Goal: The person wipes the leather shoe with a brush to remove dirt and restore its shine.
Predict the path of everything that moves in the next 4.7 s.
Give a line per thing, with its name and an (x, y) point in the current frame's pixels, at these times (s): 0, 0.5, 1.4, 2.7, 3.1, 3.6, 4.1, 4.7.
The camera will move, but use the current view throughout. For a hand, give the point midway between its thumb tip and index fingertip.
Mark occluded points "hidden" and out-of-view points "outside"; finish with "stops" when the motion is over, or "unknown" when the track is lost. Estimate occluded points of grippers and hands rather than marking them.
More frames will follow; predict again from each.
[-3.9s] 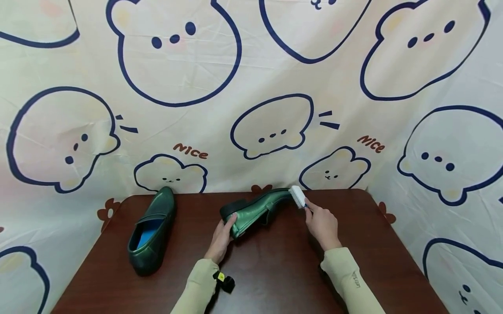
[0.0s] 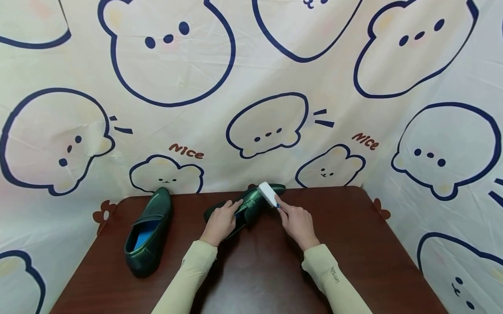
white and blue shoe brush: (273, 201) (289, 200) (279, 194) (289, 196) (294, 198) (297, 199) (315, 205) (322, 212)
right hand: (272, 203) (289, 203) (277, 196) (288, 198) (292, 199) (294, 200) (313, 205) (318, 214)

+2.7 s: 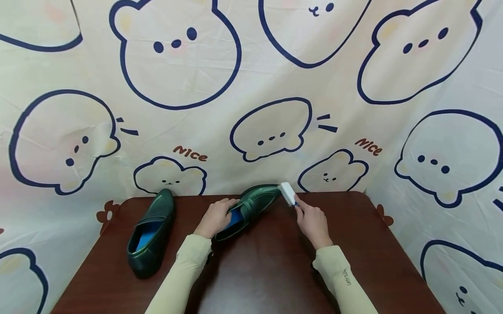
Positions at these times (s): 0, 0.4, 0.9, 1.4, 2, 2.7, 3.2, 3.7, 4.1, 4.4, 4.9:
green leather loafer: (245, 211) (246, 211) (246, 212) (245, 212) (246, 213) (246, 212) (237, 210) (200, 220) (189, 225) (187, 228) (181, 232)
white and blue shoe brush: (292, 200) (296, 202) (299, 203) (317, 210) (324, 216) (325, 217) (328, 221) stops
left hand: (231, 208) (231, 207) (231, 208) (231, 208) (231, 209) (233, 210) (218, 206) (185, 216) (174, 221) (169, 221) (162, 222)
right hand: (290, 202) (294, 203) (297, 204) (315, 209) (320, 218) (319, 214) (273, 204) (221, 223) (200, 238) (195, 239) (188, 241)

